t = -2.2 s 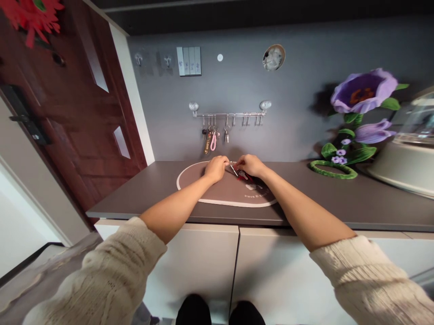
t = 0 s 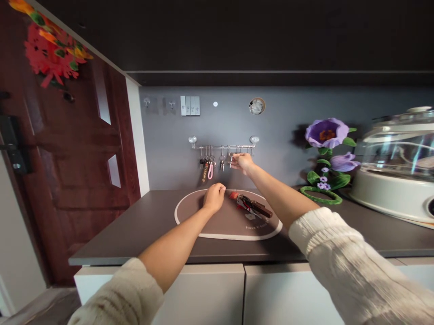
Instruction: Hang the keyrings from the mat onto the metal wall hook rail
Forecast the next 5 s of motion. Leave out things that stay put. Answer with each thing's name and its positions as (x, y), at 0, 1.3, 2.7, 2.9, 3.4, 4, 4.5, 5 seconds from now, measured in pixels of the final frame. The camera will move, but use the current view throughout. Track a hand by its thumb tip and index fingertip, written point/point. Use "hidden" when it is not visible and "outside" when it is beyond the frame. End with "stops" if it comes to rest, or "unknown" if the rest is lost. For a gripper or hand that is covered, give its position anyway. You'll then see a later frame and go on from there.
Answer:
keyring with red strap: (241, 203) (241, 203) (241, 203) (241, 204) (239, 203) (235, 196) (237, 194) (240, 193)
left hand: (223, 188)/(225, 191) (223, 187)/(225, 191) (236, 205)/(236, 207) (235, 204)/(234, 207) (231, 195)/(231, 197) (230, 183)/(230, 185) (233, 183)/(233, 185) (236, 182)/(235, 184)
right hand: (233, 155)/(233, 156) (231, 159)/(230, 160) (247, 193)/(243, 191) (247, 194)/(242, 191) (245, 192)/(241, 190) (239, 189)/(236, 188) (239, 187)/(239, 188) (242, 185)/(242, 187)

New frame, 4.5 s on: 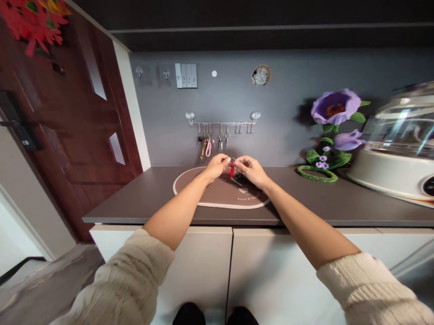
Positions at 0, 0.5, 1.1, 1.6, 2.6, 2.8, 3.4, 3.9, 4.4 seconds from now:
keyring with red strap: (232, 169) (235, 168) (239, 155) (239, 140) (236, 143) stops
left hand: (230, 159)/(230, 161) (233, 158)/(232, 161) (228, 158)/(228, 164) (225, 158)/(226, 165) (227, 159)/(227, 166) (227, 159)/(226, 167) (229, 164)/(228, 166) (234, 176)/(237, 174) (233, 175)/(238, 175)
right hand: (235, 162)/(235, 164) (238, 161)/(239, 163) (242, 148)/(244, 149) (242, 137)/(241, 135) (240, 136)/(238, 135) (239, 139)/(238, 138) (243, 143)/(242, 141) (246, 161)/(245, 161) (246, 168)/(245, 168)

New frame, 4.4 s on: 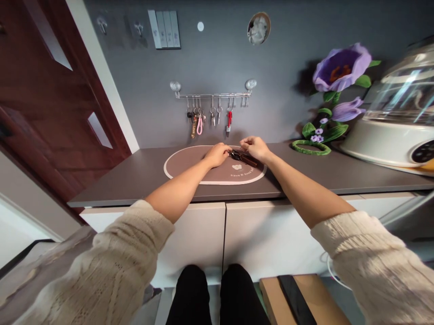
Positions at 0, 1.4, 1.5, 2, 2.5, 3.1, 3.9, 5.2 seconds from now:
black keys with brown leather strap: (244, 158) (233, 150) (233, 150) (233, 151) (238, 146) (251, 133) hidden (234, 121)
left hand: (228, 153)/(232, 152) (231, 142)/(232, 140) (231, 141)/(231, 139) (232, 140)/(231, 136) (228, 135)/(229, 138) (228, 138)/(228, 145) (224, 137)/(225, 143) (225, 147)/(226, 148)
right hand: (241, 145)/(240, 144) (233, 140)/(234, 143) (233, 142)/(233, 144) (232, 145)/(234, 145) (241, 134)/(241, 135) (253, 117)/(254, 119) unknown

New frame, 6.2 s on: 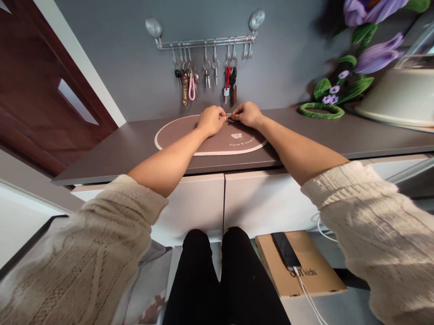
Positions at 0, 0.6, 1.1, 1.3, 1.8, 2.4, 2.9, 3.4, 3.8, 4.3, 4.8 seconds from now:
small bunch of dark keys: (230, 118) (229, 118) (231, 110) (231, 108) (229, 102) (244, 82) (254, 62) (248, 67) (248, 72) stops
left hand: (226, 117)/(226, 118) (223, 113)/(224, 113) (228, 104)/(229, 106) (229, 102)/(229, 104) (228, 97)/(228, 99) (230, 100)/(231, 101) (229, 103)/(232, 107) (227, 102)/(230, 107) (225, 102)/(228, 106) (221, 101)/(223, 106) (214, 103)/(216, 104)
right hand: (230, 118)/(233, 115) (230, 109)/(230, 104) (232, 97)/(232, 90) (232, 94)/(233, 90) (232, 95)/(233, 99) (246, 75)/(247, 82) (256, 57)/(256, 54) (252, 59)/(252, 57) (251, 65)/(251, 64) (252, 73)/(252, 70) (241, 90)/(240, 88)

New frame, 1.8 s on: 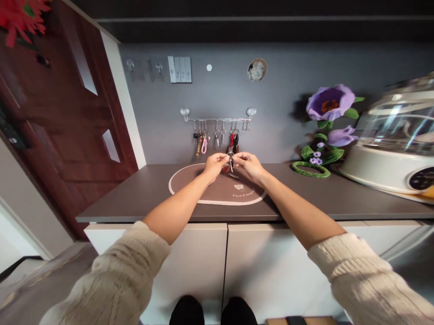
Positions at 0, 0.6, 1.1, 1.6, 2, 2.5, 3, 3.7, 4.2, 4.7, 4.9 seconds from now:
small bunch of dark keys: (231, 162) (241, 151) (249, 137) (245, 137) stops
left hand: (230, 157)/(230, 157) (232, 159)/(232, 159) (231, 161)/(233, 163) (230, 160)/(231, 162) (228, 159)/(230, 161) (224, 158)/(226, 161) (219, 158)/(221, 159) (218, 165)/(220, 165) (217, 165)/(220, 165) (220, 161)/(223, 161) (223, 158)/(225, 159)
right hand: (233, 157)/(234, 159) (243, 145)/(244, 149) (250, 132)/(250, 131) (248, 131)/(247, 131) (247, 135)/(247, 134) (248, 140)/(248, 138) (240, 151)/(239, 149) (231, 166)/(229, 166) (229, 166)/(229, 167) (226, 159)/(227, 161) (226, 156)/(226, 158)

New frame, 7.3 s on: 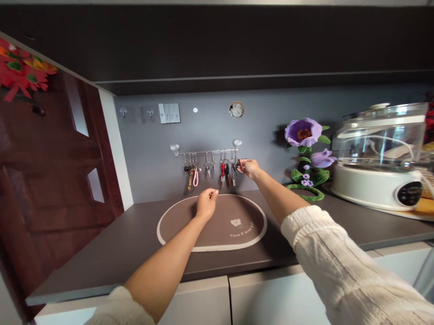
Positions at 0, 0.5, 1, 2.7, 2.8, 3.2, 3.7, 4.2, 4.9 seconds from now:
black keys with brown leather strap: (227, 173) (227, 173) (227, 173) (231, 165) (231, 164) (233, 162) (231, 153) (235, 162) (244, 196)
small bunch of dark keys: (234, 169) (234, 169) (234, 169) (234, 163) (235, 162) (234, 155) (228, 146) (231, 155) (233, 191)
key with orange-red tag: (241, 167) (237, 167) (237, 167) (238, 161) (239, 160) (238, 155) (232, 148) (235, 156) (237, 195)
bunch of keys with pink loop and gold charm: (193, 176) (193, 176) (193, 176) hidden (190, 168) (190, 159) (186, 153) (180, 147) (198, 211)
left hand: (217, 191)/(219, 196) (215, 189)/(216, 193) (209, 195)/(198, 176) unknown
right hand: (237, 162)/(239, 162) (241, 170)/(242, 169) (223, 183)/(228, 169) (226, 167)/(238, 157) (227, 165)/(239, 155) (229, 159)/(234, 151) (225, 153)/(226, 143) (227, 161)/(228, 152) (229, 199)/(228, 190)

